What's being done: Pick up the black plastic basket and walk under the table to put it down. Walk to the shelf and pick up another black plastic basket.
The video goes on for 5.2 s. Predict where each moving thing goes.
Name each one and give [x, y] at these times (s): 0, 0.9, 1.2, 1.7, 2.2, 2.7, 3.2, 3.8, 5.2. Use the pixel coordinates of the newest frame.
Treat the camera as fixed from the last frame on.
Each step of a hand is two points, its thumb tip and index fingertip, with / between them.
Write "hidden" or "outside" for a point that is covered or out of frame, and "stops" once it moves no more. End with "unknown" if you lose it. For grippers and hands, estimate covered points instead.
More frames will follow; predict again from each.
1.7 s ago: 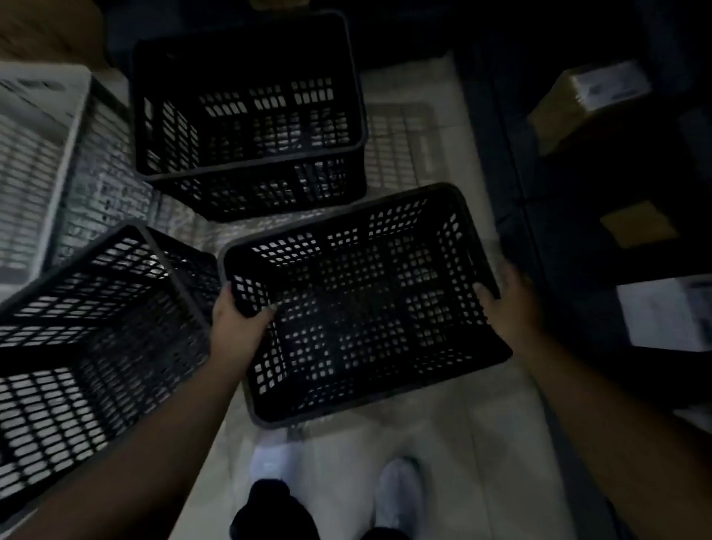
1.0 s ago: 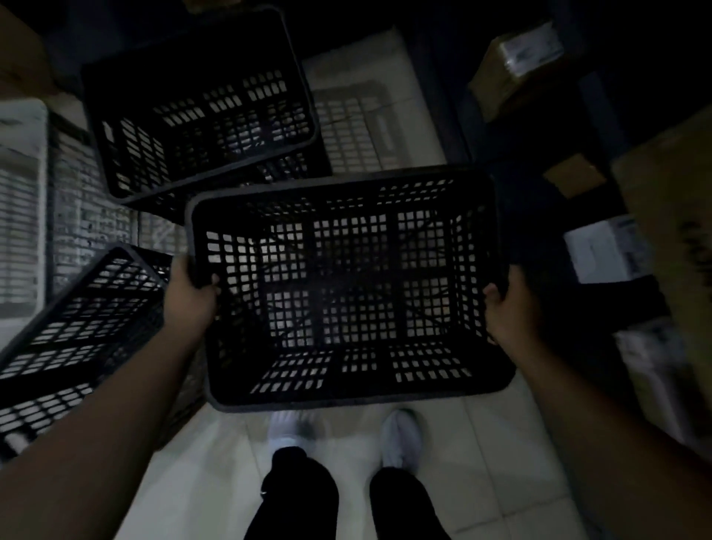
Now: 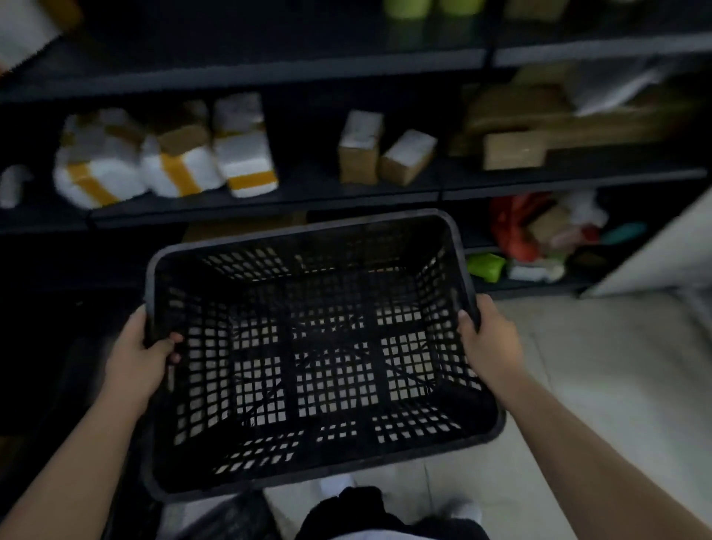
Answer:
black plastic basket: [320, 351] outside outside outside outside outside outside stops
left hand: [168, 341]/[166, 304] outside outside outside outside outside outside outside outside
right hand: [463, 311]/[467, 310] outside outside outside outside outside outside outside outside

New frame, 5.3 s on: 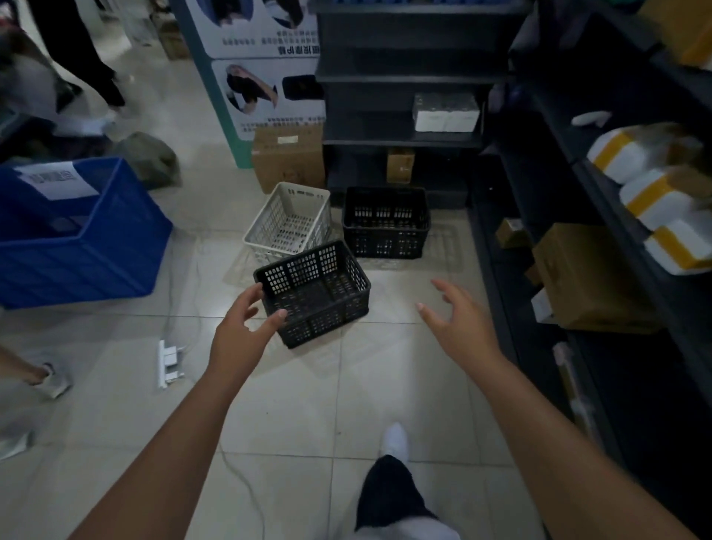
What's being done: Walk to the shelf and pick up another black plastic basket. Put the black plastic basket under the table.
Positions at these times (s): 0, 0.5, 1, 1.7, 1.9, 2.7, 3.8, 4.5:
black plastic basket: [313, 293] [313, 293] [313, 293] [309, 293] [318, 283] [395, 321] outside outside
left hand: [282, 311]/[263, 282] [283, 231]/[268, 221] [272, 251]/[260, 254] [268, 297]/[263, 296] [271, 280]/[267, 279] [362, 251]/[366, 249] outside outside
right hand: [421, 303]/[434, 280] [382, 215]/[390, 209] [358, 235]/[366, 232] [357, 264]/[359, 265] [370, 259]/[372, 260] [455, 384]/[460, 387] outside outside

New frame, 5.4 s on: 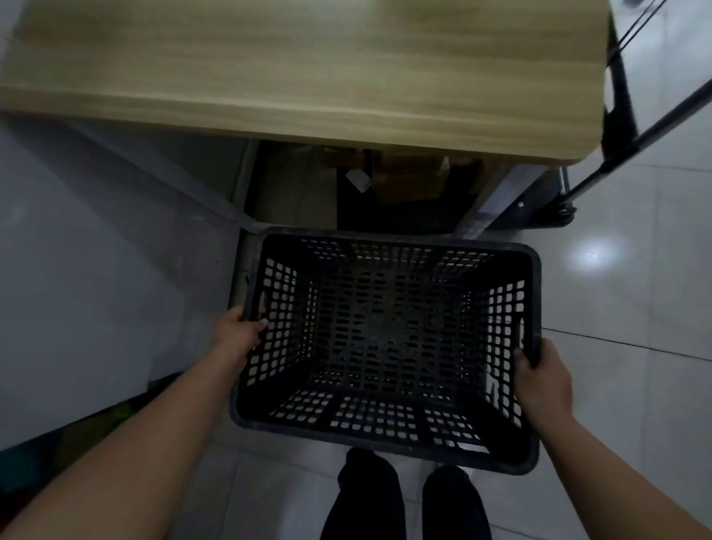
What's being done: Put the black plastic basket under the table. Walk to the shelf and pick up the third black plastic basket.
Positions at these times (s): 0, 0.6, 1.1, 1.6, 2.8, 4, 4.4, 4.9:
black plastic basket: [387, 345] [377, 338] [369, 329] stops
left hand: [263, 324]/[263, 312] [258, 318]/[254, 310] [235, 327]/[199, 290] outside unknown
right hand: [520, 350]/[523, 349] [505, 345]/[511, 338] [460, 320]/[486, 269] outside/[149, 498] unknown

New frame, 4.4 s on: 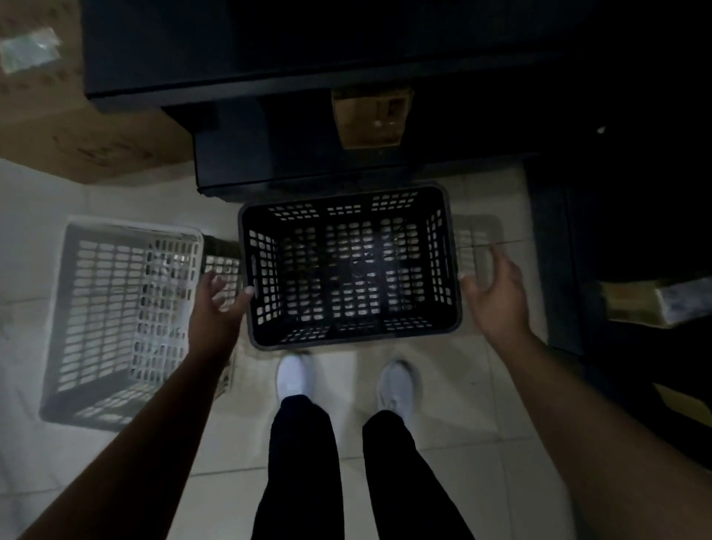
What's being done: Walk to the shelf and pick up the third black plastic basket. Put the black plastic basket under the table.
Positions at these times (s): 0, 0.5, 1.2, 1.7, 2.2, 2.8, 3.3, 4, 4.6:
black plastic basket: [349, 266] [348, 264] [446, 345] hidden hidden hidden hidden hidden outside
left hand: [251, 290]/[219, 273] [260, 269]/[250, 269] [210, 214]/[210, 207] unknown
right hand: [462, 273]/[494, 247] [450, 262]/[454, 248] outside unknown

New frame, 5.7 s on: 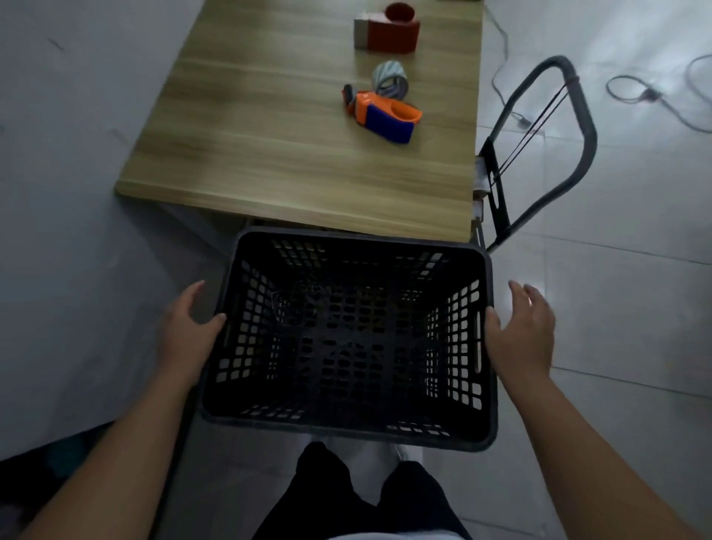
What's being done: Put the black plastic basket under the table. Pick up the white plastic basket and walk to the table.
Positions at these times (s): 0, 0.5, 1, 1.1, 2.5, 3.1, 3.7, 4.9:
left hand: [222, 316]/[203, 285] [90, 506]/[24, 492] outside unknown
right hand: [492, 310]/[514, 285] [334, 343]/[334, 284] outside outside unknown

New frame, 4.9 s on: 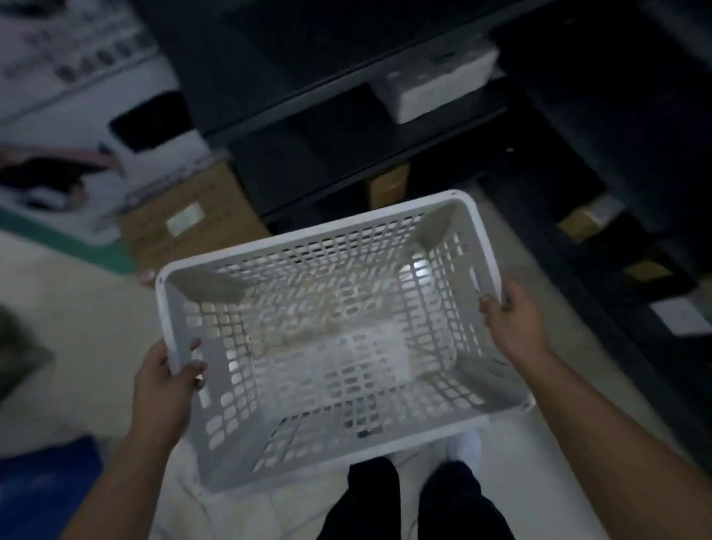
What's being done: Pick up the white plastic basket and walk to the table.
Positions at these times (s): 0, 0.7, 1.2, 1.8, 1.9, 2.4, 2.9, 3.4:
white plastic basket: [339, 340] outside hidden hidden hidden hidden hidden hidden
left hand: [195, 366]/[193, 340] outside unknown
right hand: [487, 297]/[483, 288] outside unknown

